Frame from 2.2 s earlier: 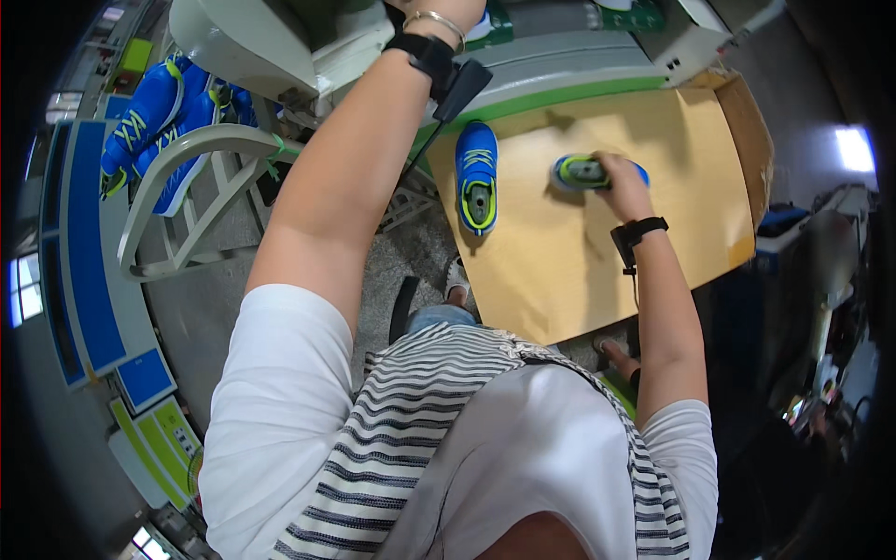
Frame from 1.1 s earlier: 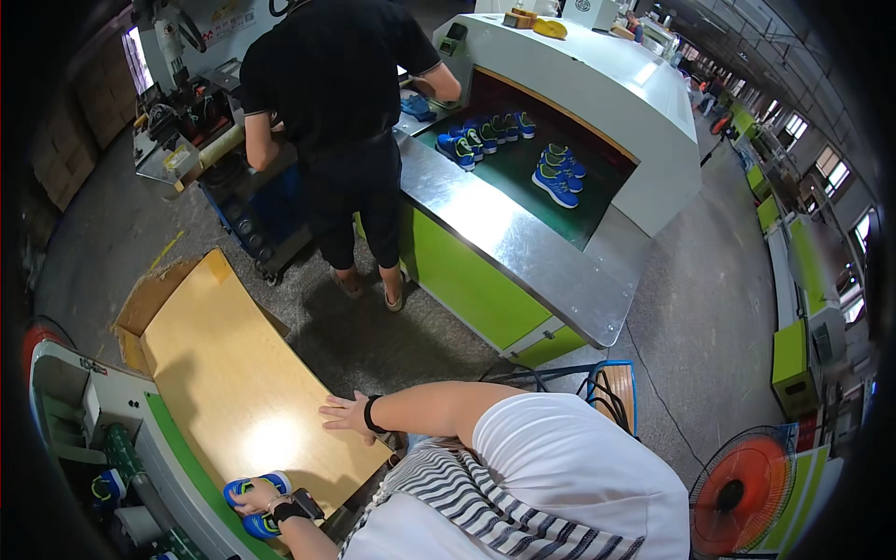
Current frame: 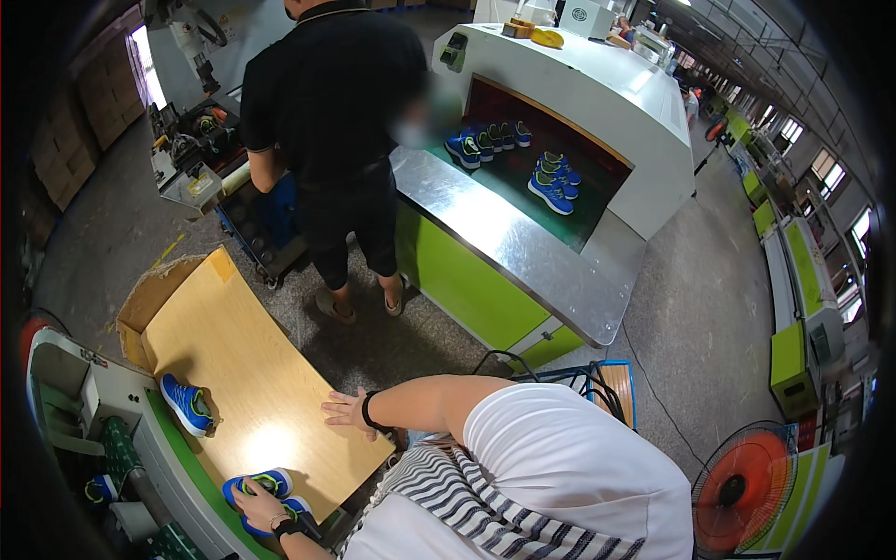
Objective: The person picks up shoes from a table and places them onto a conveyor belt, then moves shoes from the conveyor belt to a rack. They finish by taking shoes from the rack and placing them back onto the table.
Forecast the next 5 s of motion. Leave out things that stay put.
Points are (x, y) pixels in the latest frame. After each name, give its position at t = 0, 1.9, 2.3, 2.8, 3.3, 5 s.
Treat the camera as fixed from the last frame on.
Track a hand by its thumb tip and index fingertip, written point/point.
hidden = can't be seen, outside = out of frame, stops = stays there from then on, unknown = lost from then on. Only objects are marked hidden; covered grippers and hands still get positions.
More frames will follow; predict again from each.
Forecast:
blue sneaker with lime trim: (186, 405) (186, 405) (186, 405) (186, 405) (221, 453) outside
blue sneaker with lime trim: hidden hidden (189, 394) (189, 394) (210, 377) (97, 474)
left hand: (243, 479)/(232, 488) (258, 473)/(240, 481) (251, 440)/(222, 458) (263, 438)/(233, 458) (209, 462)/(205, 478) (253, 484)/(236, 490)

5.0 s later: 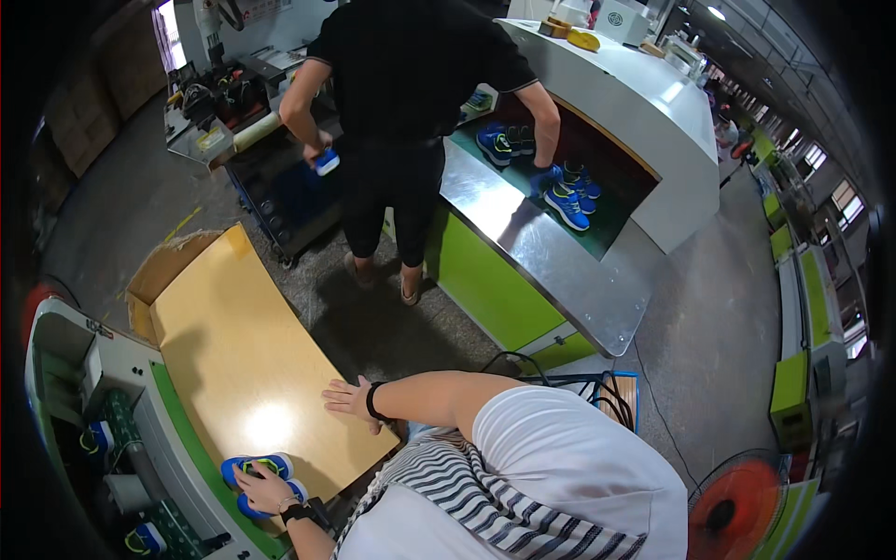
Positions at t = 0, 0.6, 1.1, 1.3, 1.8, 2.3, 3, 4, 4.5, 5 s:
blue sneaker with lime trim: (323, 160) (323, 160) (190, 350) (213, 316) (248, 433) (247, 437) (247, 437) (247, 437) (192, 449) (134, 537)
blue sneaker with lime trim: hidden hidden hidden hidden hidden hidden (194, 218) (194, 218) (186, 366) (92, 462)
left hand: (251, 463)/(233, 468) (263, 450)/(235, 463) (274, 454)/(243, 475) (282, 451)/(248, 464) (270, 452)/(242, 471) (257, 463)/(246, 458) (253, 459)/(246, 457) (267, 419)/(242, 448) (203, 457)/(184, 474) (150, 505)/(142, 536)
right hand: (377, 437)/(326, 404) (375, 416)/(337, 391) (205, 400)/(174, 368) (206, 345)/(210, 312) (281, 435)/(260, 413) (391, 432)/(329, 415) (388, 434)/(326, 415) (214, 387)/(197, 367) (195, 365)/(192, 334) (144, 432)/(115, 406)

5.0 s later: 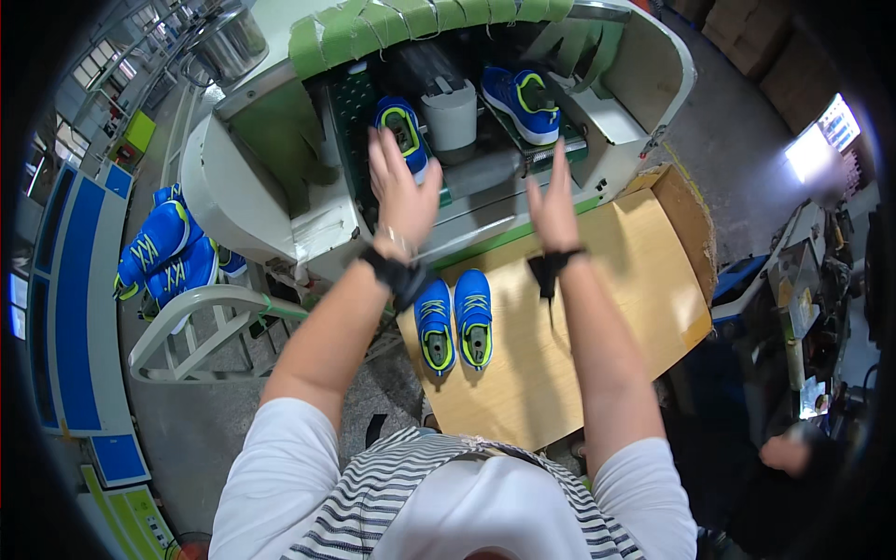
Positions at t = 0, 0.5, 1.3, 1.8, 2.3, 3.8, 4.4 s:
blue sneaker with lime trim: (475, 321) (475, 321) (475, 321) (475, 321) (478, 310) (394, 129) (394, 129)
blue sneaker with lime trim: hidden hidden (582, 266) (589, 262) (547, 284) (509, 92) (509, 92)
left hand: (436, 165)/(386, 128) (481, 338)/(477, 303) (486, 331)/(479, 292) (482, 344)/(475, 305) (501, 351)/(491, 303) (454, 315)/(455, 280) (456, 291)/(464, 267)
right hand: (530, 178)/(563, 141) (488, 443)/(527, 412) (495, 437)/(530, 407) (546, 256)/(559, 243) (537, 331)/(584, 302) (487, 417)/(507, 385) (473, 431)/(513, 394)

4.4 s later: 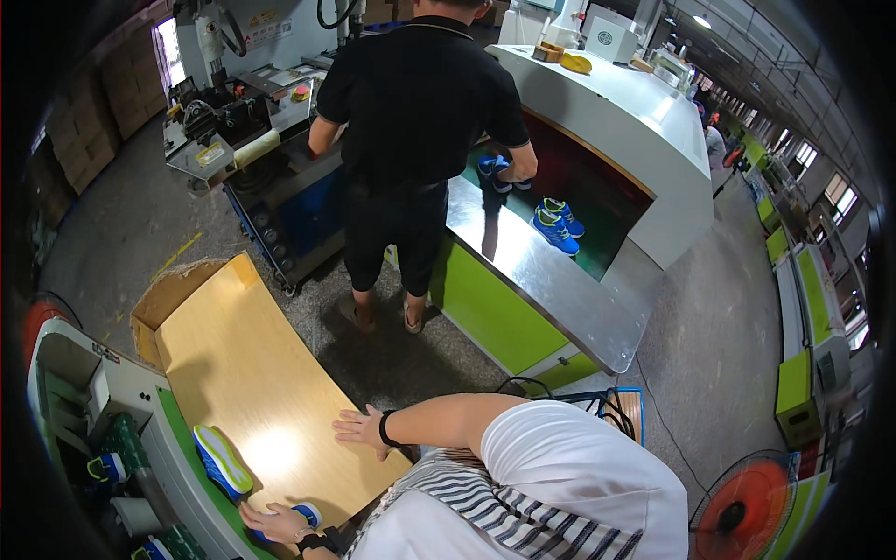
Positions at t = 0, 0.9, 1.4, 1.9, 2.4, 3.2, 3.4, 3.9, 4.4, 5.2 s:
blue sneaker with lime trim: (221, 461) (221, 461) (221, 461) (221, 461) (221, 461) (221, 461) (221, 461) (212, 458) (244, 430) (267, 475)
blue sneaker with lime trim: hidden hidden hidden hidden (172, 372) (172, 372) (172, 372) (172, 372) (184, 360) (283, 400)

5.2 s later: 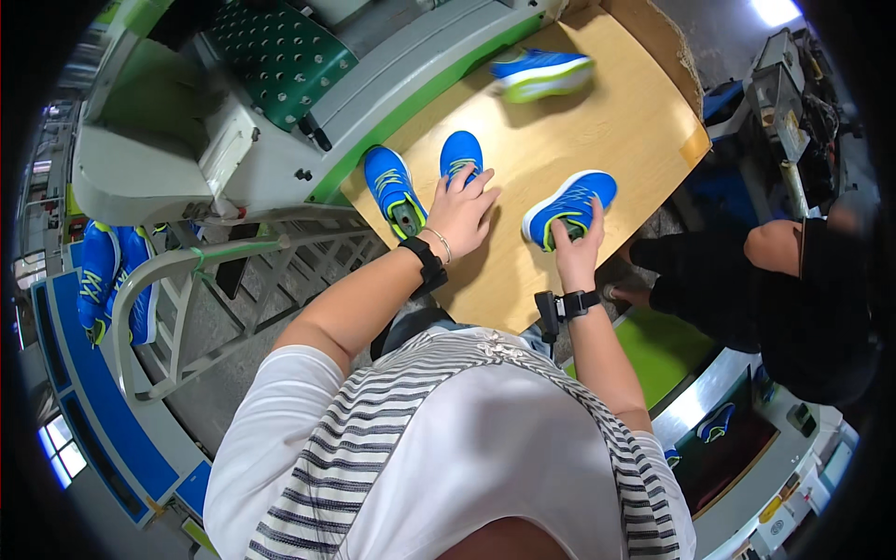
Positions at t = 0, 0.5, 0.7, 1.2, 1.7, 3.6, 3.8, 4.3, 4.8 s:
blue sneaker with lime trim: (462, 171) (439, 192) stops
blue sneaker with lime trim: (568, 210) (485, 185) stops
blue sneaker with lime trim: (542, 77) (490, 91) (499, 93) (541, 183) (529, 188) stops
left hand: (484, 218)/(496, 188) (485, 224)/(478, 176) (497, 226)/(495, 179) (518, 221)/(514, 175) (491, 189)/(487, 154) (498, 187)/(492, 151) (488, 188)/(482, 152) (507, 214)/(498, 172) (504, 225)/(497, 179)
right hand: (559, 221)/(595, 200) (462, 113)/(511, 75) (482, 94)/(518, 68) (530, 223)/(569, 183) (489, 319)/(524, 271) (485, 306)/(533, 257) (482, 322)/(528, 266) (558, 270)/(566, 258) (531, 106)/(519, 72)

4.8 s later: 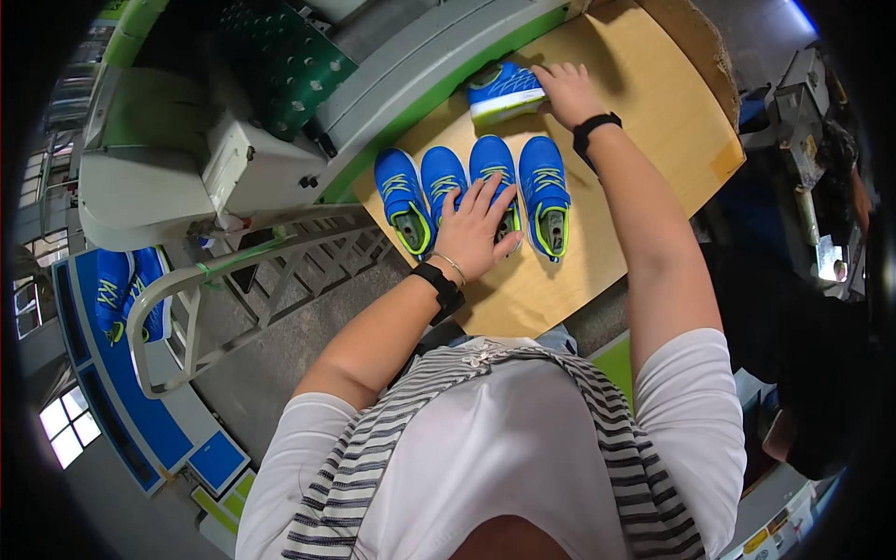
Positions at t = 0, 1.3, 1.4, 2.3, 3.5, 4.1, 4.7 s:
blue sneaker with lime trim: (494, 189) (494, 189) (494, 189) (494, 189) (366, 106) (269, 54) (269, 54)
blue sneaker with lime trim: (545, 197) (269, 40) (270, 37) (241, 29) stops
blue sneaker with lime trim: (507, 94) outside outside hidden outside stops
blue sneaker with lime trim: hidden hidden hidden (632, 241) (476, 45) outside outside
blue sneaker with lime trim: hidden hidden hidden hidden (708, 143) (613, 145) (561, 211)
left hand: (517, 235)/(511, 187) (293, 31)/(236, 21) (293, 24)/(235, 19) (532, 234)/(508, 177) (380, 141)/(328, 91) (375, 218)/(350, 179) (481, 227)/(462, 182)
right hand: (555, 105)/(543, 68) outside outside (661, 234)/(668, 211) (539, 80)/(586, 37) (597, 133)/(642, 100) (543, 249)/(591, 220)

